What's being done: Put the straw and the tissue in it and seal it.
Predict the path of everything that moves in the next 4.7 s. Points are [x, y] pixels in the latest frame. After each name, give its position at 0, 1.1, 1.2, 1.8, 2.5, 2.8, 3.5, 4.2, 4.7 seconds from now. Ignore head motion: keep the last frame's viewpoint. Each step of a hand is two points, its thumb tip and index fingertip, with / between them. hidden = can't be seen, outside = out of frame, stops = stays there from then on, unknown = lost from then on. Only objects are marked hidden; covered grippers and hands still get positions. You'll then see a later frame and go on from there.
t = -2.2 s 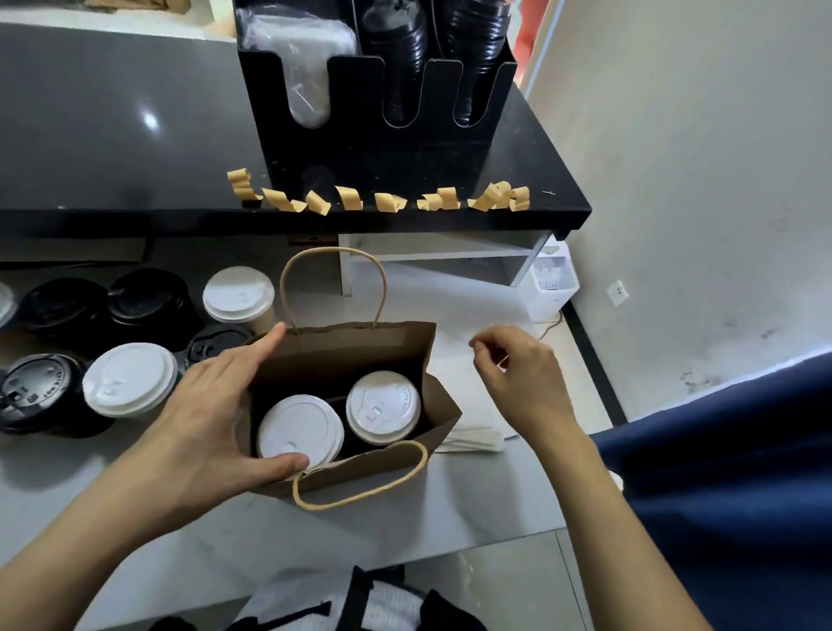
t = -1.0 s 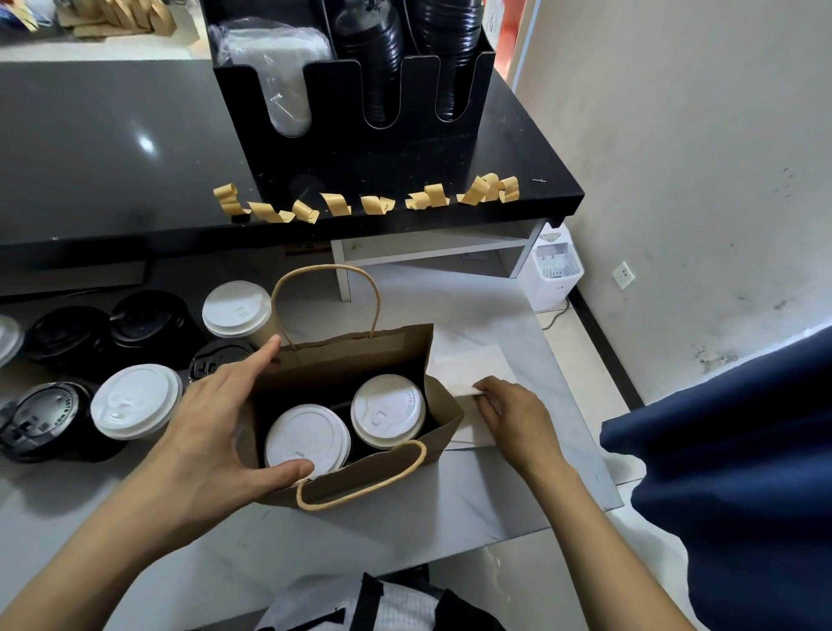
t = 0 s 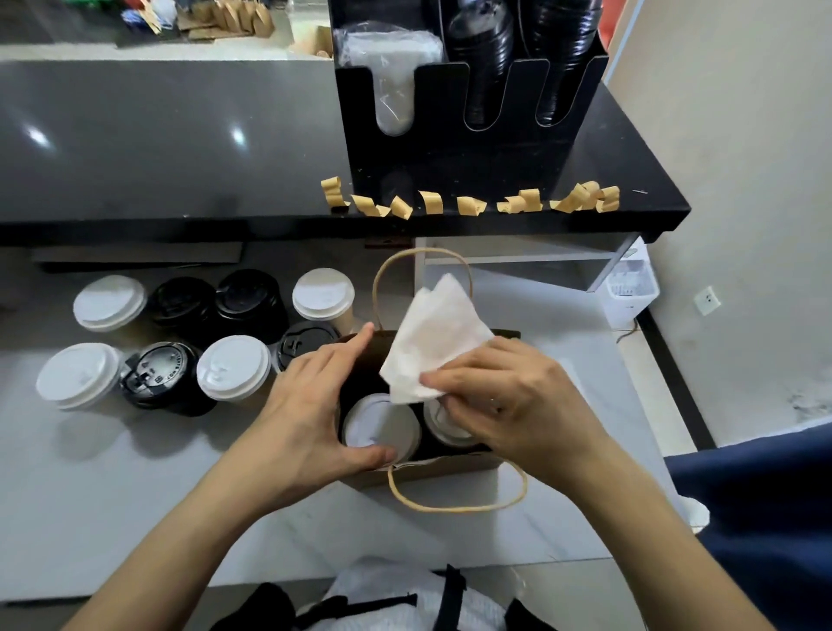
brown paper bag with handles: [426, 416] [424, 420] [431, 422] [427, 424] [427, 433] [429, 434] [426, 434] stops
white paper tissue: [433, 336] [424, 410] [424, 410] [424, 410] hidden hidden hidden hidden hidden
left hand: [391, 461]/[371, 326] [352, 396]/[361, 362] [338, 390]/[340, 376] [366, 481]/[361, 417] [359, 434]/[354, 367] [362, 418]/[369, 398] [360, 411]/[370, 399] [355, 414]/[360, 401] [385, 408]/[385, 400]
right hand: [445, 389]/[428, 380] [496, 354]/[486, 346] [526, 348]/[527, 343] [519, 391]/[496, 409] [510, 415]/[510, 402] [509, 413]/[521, 392] [504, 410]/[496, 402] [480, 426]/[479, 398] [466, 415]/[467, 407]

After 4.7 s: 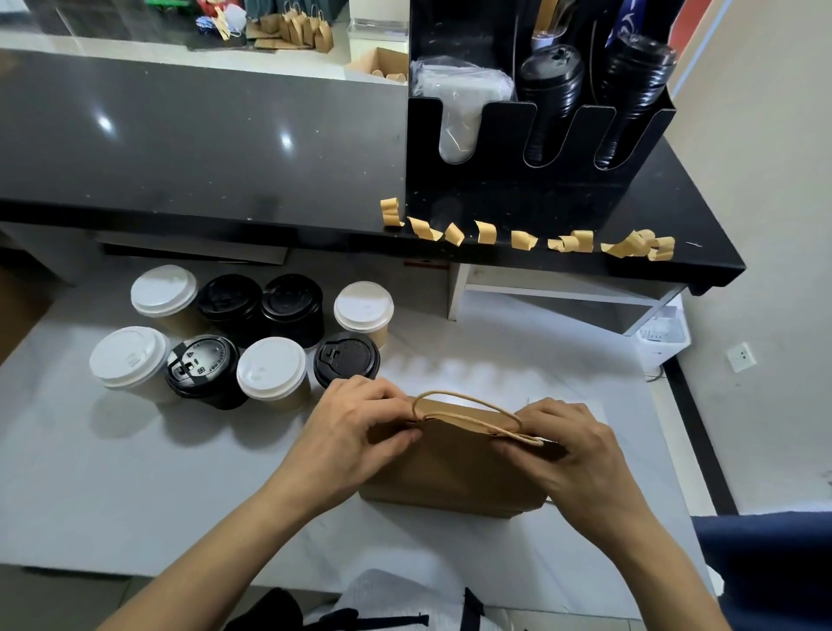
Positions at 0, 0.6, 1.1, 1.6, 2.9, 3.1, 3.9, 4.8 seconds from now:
brown paper bag with handles: [455, 461] [450, 451] [459, 448] [450, 444] [446, 453] stops
tan sealing sticker: [391, 212] [391, 212] [391, 212] [389, 210] [393, 368] [391, 383] [396, 393] [399, 392]
left hand: [421, 431]/[422, 422] [381, 426]/[390, 410] [382, 424]/[392, 407] [383, 423]/[390, 407] [384, 425]/[371, 380] [384, 425]/[373, 383] [382, 423]/[388, 407] [383, 422]/[391, 406]
right hand: [499, 448]/[504, 441] [514, 442]/[502, 431] [448, 267]/[447, 264] [383, 200]/[402, 200] [387, 378]/[404, 378] [385, 398]/[399, 395] [392, 411]/[402, 407] [401, 419]/[402, 407]

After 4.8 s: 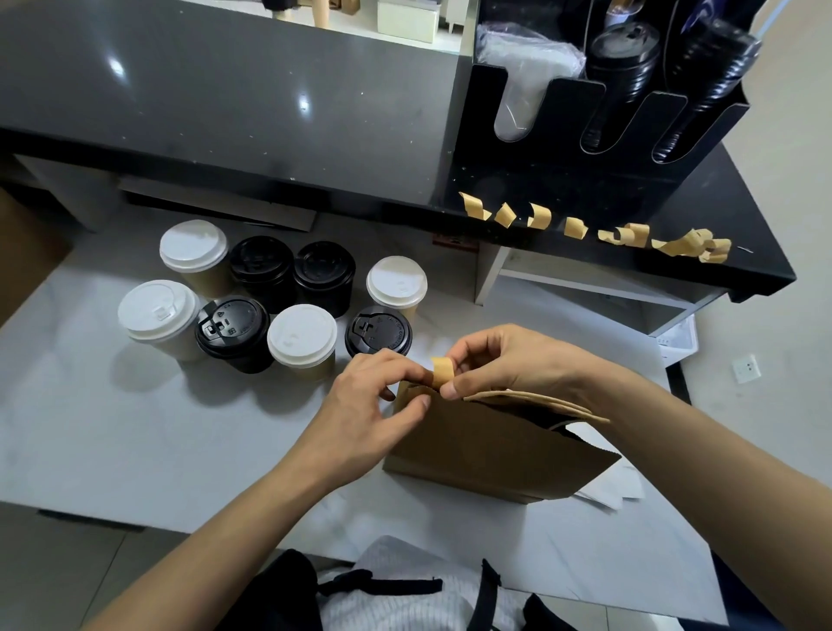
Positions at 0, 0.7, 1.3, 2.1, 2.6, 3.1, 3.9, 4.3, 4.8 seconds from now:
tan sealing sticker: [443, 371] [435, 374] [448, 353] [610, 354] [603, 375] [607, 371] [577, 334] [513, 316] [474, 344]
left hand: [425, 400]/[434, 384] [424, 406]/[429, 389] [421, 405]/[430, 389] [419, 461]/[409, 384] [399, 457]/[426, 447] [408, 447]/[414, 441] [424, 410]/[436, 391] [424, 408]/[436, 389] [423, 396]/[433, 383]
right hand: [445, 398]/[445, 386] [432, 387]/[443, 389] [442, 361]/[448, 373] [604, 357]/[594, 355] [595, 377]/[586, 370] [596, 377]/[587, 373] [596, 323]/[577, 317] [512, 333]/[553, 242] [471, 359]/[469, 352]

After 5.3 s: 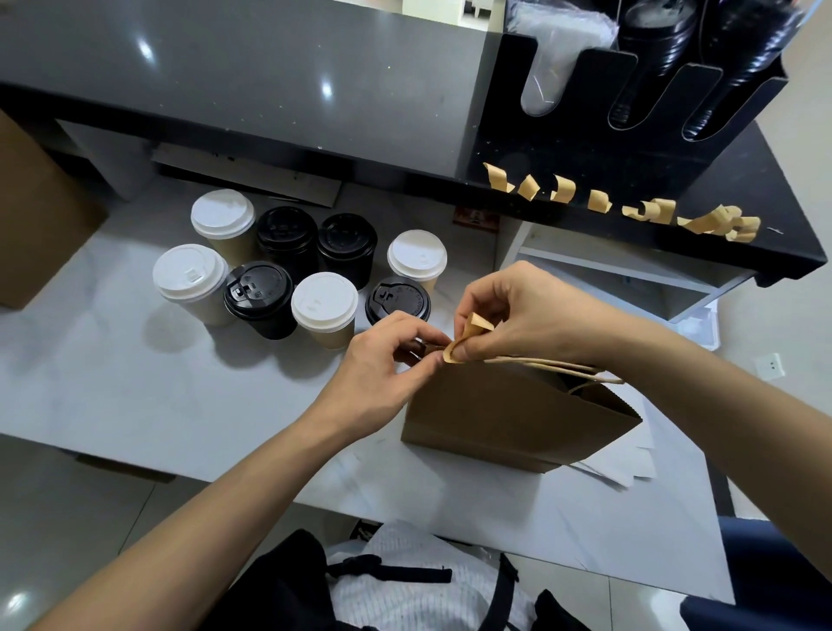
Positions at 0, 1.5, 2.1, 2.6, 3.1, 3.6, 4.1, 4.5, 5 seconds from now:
brown paper bag with handles: [512, 414] [514, 412] [516, 413] [521, 413] [524, 415] [509, 408] [482, 400] stops
tan sealing sticker: [465, 338] [460, 361] [462, 374] [462, 374] [468, 377] [449, 377] [420, 370] stops
tan sealing sticker: [498, 178] [498, 178] [498, 178] [498, 178] [498, 178] [498, 178] [488, 176] [506, 142] [537, 213]
left hand: [441, 356]/[448, 345] [451, 381]/[447, 355] [456, 382]/[464, 360] [465, 363]/[462, 359] [465, 382]/[471, 362] [446, 385]/[454, 362] [416, 378]/[425, 351] [421, 380]/[429, 353] [423, 383]/[432, 355]
right hand: [450, 357]/[460, 346] [460, 342]/[460, 339] [455, 356]/[469, 333] [460, 354]/[476, 345] [513, 331]/[522, 340] [514, 206]/[512, 204] [495, 174]/[497, 179] [512, 154]/[509, 153] [558, 205]/[544, 230]

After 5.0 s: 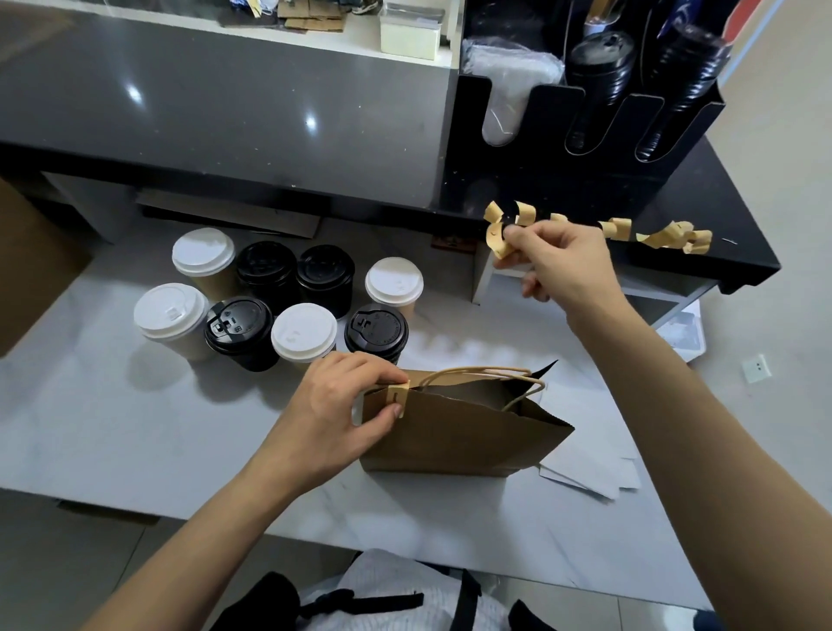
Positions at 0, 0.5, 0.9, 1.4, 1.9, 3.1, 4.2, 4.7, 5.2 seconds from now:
brown paper bag with handles: [460, 424] [488, 435] [488, 435] [488, 435] [489, 434] [473, 438] [467, 427] stops
tan sealing sticker: [497, 238] [555, 308] [585, 336] [601, 368] [600, 401] [540, 411] [538, 380] [544, 390] [534, 393]
left hand: [397, 407]/[405, 379] [399, 376]/[397, 361] [455, 403]/[450, 402] [504, 430]/[493, 352] [533, 412]/[530, 361] [526, 397]/[537, 390] [542, 383]/[522, 383] [535, 398]/[531, 387] [530, 391]/[525, 392]
right hand: [515, 229]/[505, 253] [561, 322]/[560, 308] [587, 346]/[586, 347] [605, 372]/[598, 377] [595, 415]/[598, 399] [537, 415]/[547, 405] [535, 406]/[547, 395] [538, 404]/[556, 392] [541, 399]/[542, 393]

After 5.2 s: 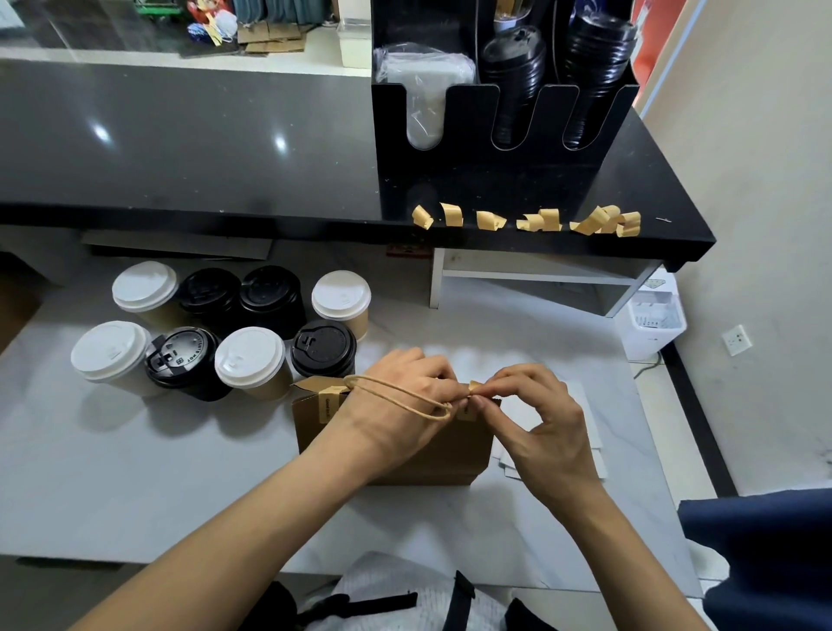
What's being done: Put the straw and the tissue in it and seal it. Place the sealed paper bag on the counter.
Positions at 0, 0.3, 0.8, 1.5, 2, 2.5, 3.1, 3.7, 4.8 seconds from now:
brown paper bag with handles: [403, 440] [403, 438] [400, 438] [393, 439] [399, 440] [397, 439] [175, 518] outside outside
tan sealing sticker: [329, 403] [329, 403] [329, 403] [329, 403] [329, 403] [317, 395] [75, 452] outside outside
tan sealing sticker: [471, 397] [470, 395] [471, 404] [470, 405] [470, 405] [470, 383] [247, 404] outside outside
left hand: [463, 396]/[465, 397] [464, 397]/[461, 393] [442, 413]/[455, 378] [308, 441]/[290, 382] [335, 477]/[322, 415] [321, 490]/[301, 423] outside outside outside
right hand: [477, 403]/[478, 397] [471, 409]/[474, 397] [465, 422]/[469, 394] [458, 456]/[489, 376] [456, 481]/[476, 407] [460, 475]/[475, 407] [266, 536]/[304, 426] outside outside

